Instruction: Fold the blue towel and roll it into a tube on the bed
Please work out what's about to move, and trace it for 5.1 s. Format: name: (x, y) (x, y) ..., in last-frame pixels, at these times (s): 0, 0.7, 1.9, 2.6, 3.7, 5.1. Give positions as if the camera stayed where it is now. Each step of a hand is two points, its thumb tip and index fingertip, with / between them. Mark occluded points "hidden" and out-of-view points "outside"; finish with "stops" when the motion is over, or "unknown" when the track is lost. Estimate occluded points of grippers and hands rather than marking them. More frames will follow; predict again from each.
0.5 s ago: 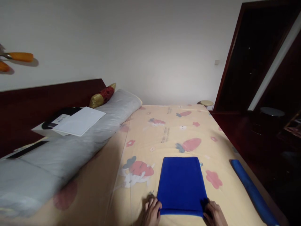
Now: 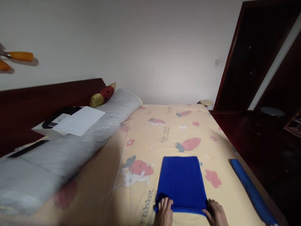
left hand: (167, 210)/(173, 204) (176, 211)/(178, 207) unknown
right hand: (203, 210)/(207, 201) (188, 213)/(188, 209) (197, 212)/(195, 206) (191, 209)/(188, 202) (201, 205)/(198, 194) (209, 203)/(205, 193)

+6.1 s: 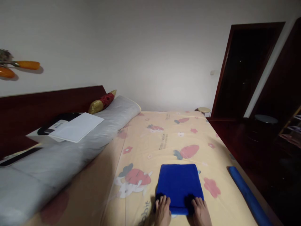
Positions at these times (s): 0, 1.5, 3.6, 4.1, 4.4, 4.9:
left hand: (167, 211)/(171, 200) (166, 203)/(169, 192) (162, 211)/(168, 204) (162, 208)/(168, 202) (167, 211)/(173, 205) (160, 215)/(166, 205)
right hand: (195, 213)/(190, 204) (189, 203)/(188, 193) unknown

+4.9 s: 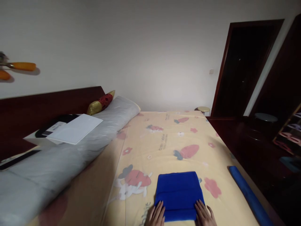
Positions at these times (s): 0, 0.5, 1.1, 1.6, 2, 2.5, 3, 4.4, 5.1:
left hand: (160, 217)/(166, 207) (167, 215)/(168, 207) (163, 205)/(164, 195) (172, 205)/(173, 195) (174, 206)/(178, 193) (162, 212)/(166, 204) (163, 217)/(169, 208) (171, 200)/(172, 191) (166, 197)/(166, 186)
right hand: (197, 215)/(193, 205) (194, 215)/(191, 206) (192, 205)/(189, 197) (183, 202)/(181, 194) (181, 204)/(178, 194) (202, 206)/(199, 198) (197, 216)/(192, 211) (185, 199)/(184, 191) (191, 196)/(190, 186)

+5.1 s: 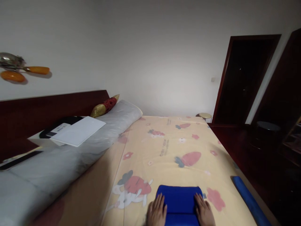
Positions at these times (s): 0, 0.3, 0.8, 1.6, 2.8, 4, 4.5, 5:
left hand: (167, 206)/(167, 195) (160, 206)/(162, 195) outside/(169, 216) (179, 219)/(181, 208) (164, 212)/(165, 201) (162, 223)/(166, 209) (166, 214)/(170, 205) (172, 221)/(178, 204)
right hand: (193, 206)/(192, 196) (198, 204)/(197, 195) outside/(193, 218) (180, 222)/(177, 208) (196, 214)/(195, 204) (200, 222)/(195, 210) (191, 216)/(189, 201) (183, 219)/(181, 204)

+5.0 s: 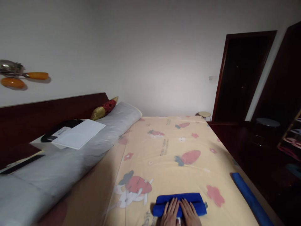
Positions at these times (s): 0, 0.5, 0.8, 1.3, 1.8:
royal blue towel: (180, 203) (179, 206) (178, 210) (178, 202) (179, 203)
left hand: (172, 220)/(178, 202) (156, 221)/(164, 202) (158, 216)/(161, 205) (174, 211)/(177, 194) (169, 211)/(174, 194)
right hand: (183, 217)/(181, 202) (198, 216)/(194, 203) (199, 214)/(194, 203) (185, 211)/(181, 194) (187, 210)/(184, 193)

